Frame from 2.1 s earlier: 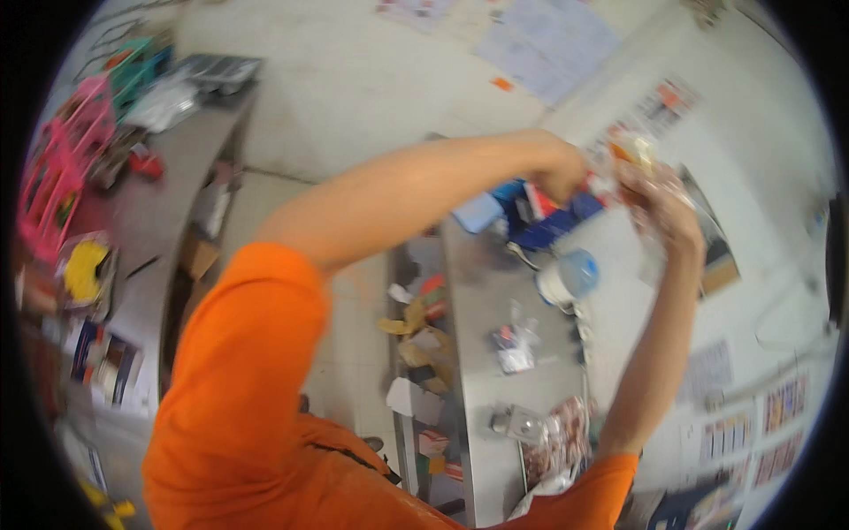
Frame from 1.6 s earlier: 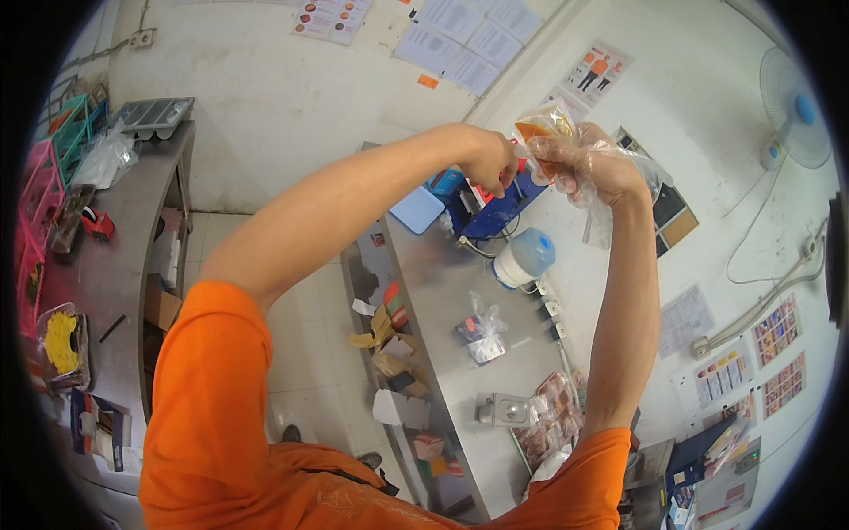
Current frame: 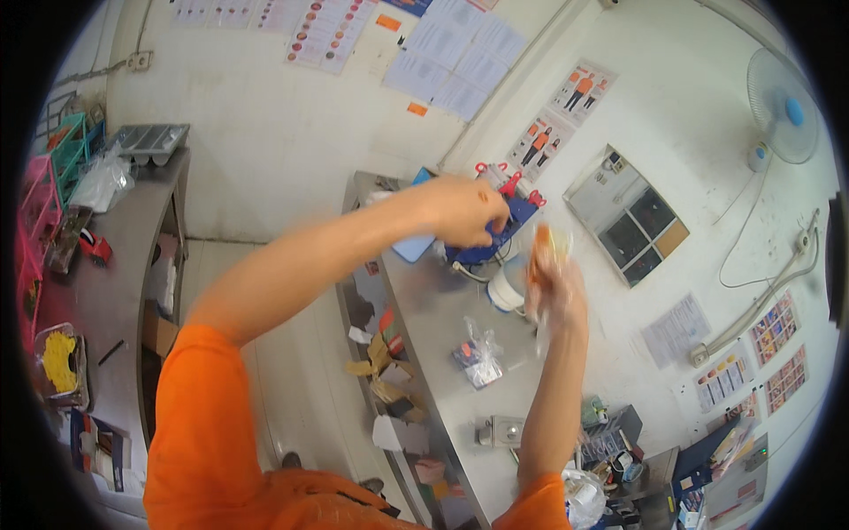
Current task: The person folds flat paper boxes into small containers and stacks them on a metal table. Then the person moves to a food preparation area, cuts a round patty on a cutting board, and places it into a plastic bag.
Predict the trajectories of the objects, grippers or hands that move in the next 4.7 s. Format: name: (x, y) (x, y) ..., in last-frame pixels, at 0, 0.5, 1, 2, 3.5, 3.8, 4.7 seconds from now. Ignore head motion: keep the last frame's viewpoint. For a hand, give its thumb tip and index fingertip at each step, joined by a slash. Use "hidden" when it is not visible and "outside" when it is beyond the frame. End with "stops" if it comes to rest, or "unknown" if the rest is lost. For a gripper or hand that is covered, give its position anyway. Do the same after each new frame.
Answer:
small orange-brown sauce packet: (549, 248) hidden hidden outside (76, 267) (77, 255) (77, 255)
left hand: (492, 248)/(499, 233) (569, 477)/(586, 441) (601, 452)/(602, 440) outside (76, 265)/(76, 264) (97, 257)/(90, 248) (147, 250)/(140, 265)
right hand: (543, 255)/(534, 254) (541, 395)/(534, 379) (557, 407)/(553, 395) outside (276, 278)/(279, 279) (190, 230)/(190, 234) (66, 199)/(58, 189)

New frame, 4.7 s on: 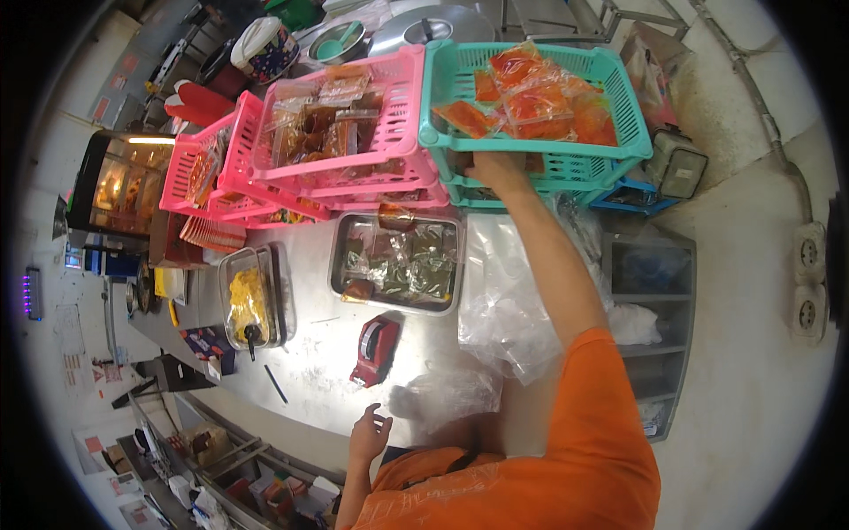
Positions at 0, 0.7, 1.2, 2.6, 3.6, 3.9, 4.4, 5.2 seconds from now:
orange sauce packet: hidden (500, 233) (282, 458) (216, 333) stops
black pen: (276, 384) (276, 384) (276, 384) hidden (219, 377) (219, 365) (212, 365) (220, 372)
white paper receipt: (211, 366) (211, 366) (211, 366) (211, 366) (217, 360) (213, 358) (211, 357) (227, 358)
left hand: (391, 420)/(378, 405) (395, 390)/(391, 374) (249, 442)/(263, 433) (299, 466)/(305, 468) (230, 363)/(224, 346) (229, 367)/(221, 346) (228, 369)/(220, 349) (248, 386)/(248, 375)
right hand: (469, 167)/(471, 130) (501, 236)/(491, 211) (289, 455)/(304, 455) (227, 347)/(225, 340) (237, 367)/(239, 364) (235, 355)/(238, 354) (230, 356)/(233, 356) (251, 372)/(258, 382)

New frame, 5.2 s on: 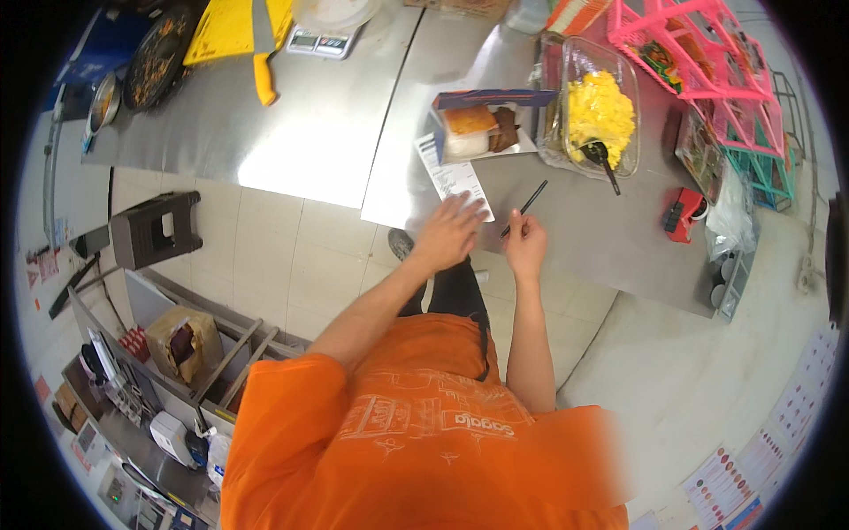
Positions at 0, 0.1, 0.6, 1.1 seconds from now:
orange sauce packet: (468, 121) (468, 121) (440, 118) (387, 125)
blue and orange paper food box: (483, 126) (483, 126) (454, 120) (389, 92)
black pen: (527, 205) (516, 177) stops
white paper receipt: (454, 179) (455, 177) (460, 190) (488, 178)
left hand: (470, 234)/(482, 213) (482, 228)/(492, 209) (394, 144)/(387, 120) (379, 101)/(351, 89)
right hand: (511, 209)/(507, 227) (511, 204)/(511, 222) (469, 186)/(476, 208) (403, 107)/(447, 81)

